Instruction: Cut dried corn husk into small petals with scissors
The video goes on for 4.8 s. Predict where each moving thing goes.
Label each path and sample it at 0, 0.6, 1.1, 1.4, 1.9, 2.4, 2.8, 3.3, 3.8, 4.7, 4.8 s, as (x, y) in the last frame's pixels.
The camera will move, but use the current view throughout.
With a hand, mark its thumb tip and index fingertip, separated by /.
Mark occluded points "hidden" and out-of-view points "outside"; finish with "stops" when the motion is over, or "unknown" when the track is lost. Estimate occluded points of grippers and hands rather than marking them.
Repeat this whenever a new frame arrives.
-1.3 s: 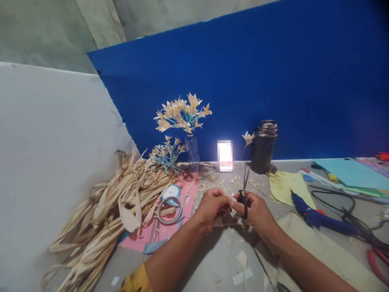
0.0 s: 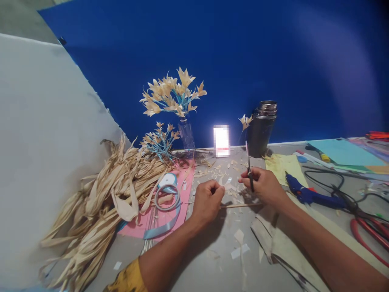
black-handled scissors: (249, 169) (259, 164) (248, 171) (251, 174) (248, 175) (235, 181) (246, 174) (245, 177) (239, 177) (238, 183) (241, 180)
small corn husk piece: hidden hidden (229, 183) (231, 186) (231, 188) (233, 194) (233, 189) (233, 189) (233, 189) (231, 190) (230, 189)
left hand: (223, 189)/(222, 199) (225, 186)/(224, 196) (224, 184)/(228, 183) (223, 184)/(227, 179) (230, 185)/(226, 189) (230, 193)/(234, 198) (231, 188)/(231, 197) (230, 190)/(231, 198) (230, 189)/(232, 197) (224, 194)/(228, 198) (224, 194)/(229, 193)
right hand: (239, 183)/(239, 180) (244, 176)/(246, 174) (239, 177)/(234, 181) (234, 189)/(237, 183) (236, 190)/(236, 185) (238, 190)/(237, 189) (239, 186)/(235, 180) (242, 185)/(240, 183) (239, 187)/(238, 184) (237, 193)/(238, 192) (238, 192)/(238, 190)

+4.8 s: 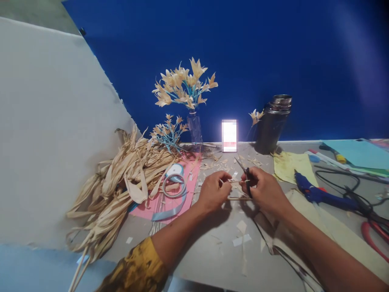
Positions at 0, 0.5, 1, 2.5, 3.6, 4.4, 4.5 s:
black-handled scissors: (247, 174) (248, 173) (240, 178) (239, 176) (233, 186) stops
small corn husk piece: (235, 182) (235, 183) (237, 186) (222, 164) stops
left hand: (229, 185)/(234, 185) (228, 187)/(233, 192) (234, 189)/(235, 196) (228, 169)/(221, 172) stops
right hand: (243, 185)/(243, 183) (243, 184)/(244, 183) (243, 186)/(243, 183) (231, 180)/(233, 191) (224, 193)/(234, 208) (227, 194)/(242, 210) (227, 192)/(242, 210)

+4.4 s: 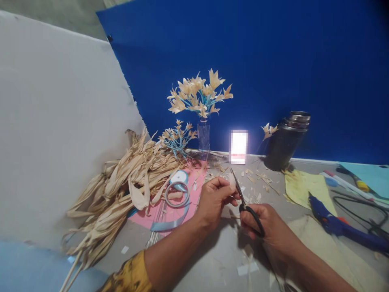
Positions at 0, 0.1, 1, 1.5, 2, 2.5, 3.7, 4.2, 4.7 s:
black-handled scissors: (244, 204) (244, 204) (254, 218) (254, 219) (254, 220) (252, 214) (268, 193) (250, 200) (245, 209)
small corn husk piece: (232, 181) (232, 181) (230, 191) (229, 192) (228, 191) (230, 188) (243, 197) (234, 193) (231, 189)
left hand: (238, 189)/(230, 190) (238, 189)/(230, 190) (229, 191)/(224, 191) (228, 193)/(224, 192) (229, 190)/(223, 190) (233, 186)/(225, 188) (249, 199)/(239, 201) (237, 191)/(230, 192) (233, 189)/(229, 191)
right hand: (236, 214)/(252, 236) (237, 212)/(252, 236) (259, 236)/(260, 250) (257, 241)/(266, 252) (254, 237)/(273, 251) (249, 230)/(269, 242) (245, 199)/(251, 199) (246, 204)/(242, 217) (241, 214)/(242, 233)

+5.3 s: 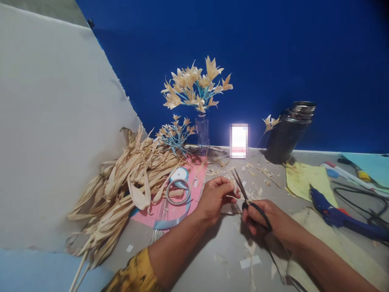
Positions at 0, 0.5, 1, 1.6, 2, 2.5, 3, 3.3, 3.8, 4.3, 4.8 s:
black-handled scissors: (247, 202) (265, 191) (259, 191) (244, 205) (252, 199) (266, 196) (272, 197) (277, 197) (270, 195) (279, 190) (273, 193)
small corn husk piece: (235, 188) (247, 204) (243, 194) (233, 186) (236, 189) (248, 204) (250, 206) (255, 209) (252, 204) stops
left hand: (237, 187)/(232, 188) (251, 204)/(244, 204) (243, 192)/(235, 193) (234, 186)/(228, 188) (239, 190)/(233, 190) (256, 208)/(247, 207) (255, 209)/(252, 206) (252, 207)/(252, 208) (255, 204)/(247, 204) (254, 200)/(248, 204) (258, 204)/(249, 205)
right hand: (244, 207)/(247, 224) (246, 201)/(250, 195) (246, 198)/(249, 206) (235, 214)/(250, 231) (241, 205)/(249, 216) (245, 210)/(250, 202) (251, 211)/(258, 204) (254, 213)/(260, 207) (251, 208)/(253, 200) (262, 204)/(257, 197) (251, 204)/(255, 196)

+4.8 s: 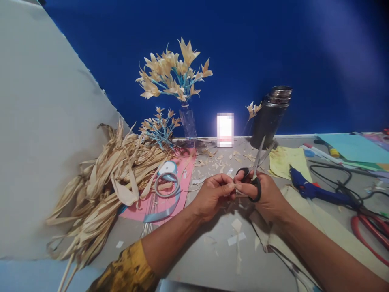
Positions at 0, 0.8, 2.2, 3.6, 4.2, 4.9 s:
black-handled scissors: (252, 174) (253, 169) (238, 188) (268, 158) (260, 158) (245, 168)
left hand: (238, 186)/(231, 189) (233, 180)/(228, 184) (239, 149)/(236, 151) (236, 222)/(239, 226) (231, 176)/(230, 180) (236, 179)/(235, 186)
right hand: (233, 187)/(237, 180) (237, 178)/(239, 175) (226, 186)/(231, 192) (257, 156)/(255, 160) (250, 160)/(248, 166) (244, 178)/(242, 177)

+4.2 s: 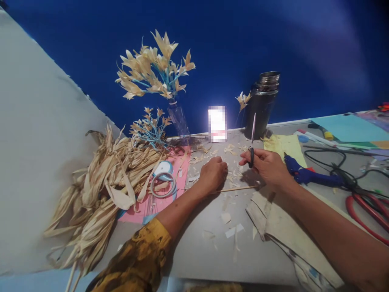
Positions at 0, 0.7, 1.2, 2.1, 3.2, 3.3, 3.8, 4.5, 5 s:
black-handled scissors: (252, 150) (238, 161) (242, 157) (254, 149) (245, 152) (245, 153) (234, 168) (232, 174) (240, 159)
left hand: (226, 170)/(226, 175) (230, 173)/(230, 180) (229, 167)/(231, 174) (242, 178)/(237, 184) (222, 170)/(219, 175) (222, 169)/(218, 175) (224, 181)/(224, 187) (225, 187)/(225, 193) (223, 180)/(222, 187)
right hand: (241, 153)/(240, 159) (238, 171)/(236, 171) (237, 167)/(236, 167) (238, 152)/(239, 160) (230, 163)/(233, 161) (229, 164)/(232, 161) (226, 180)/(227, 173) (231, 182)/(228, 181) (230, 170)/(232, 164)

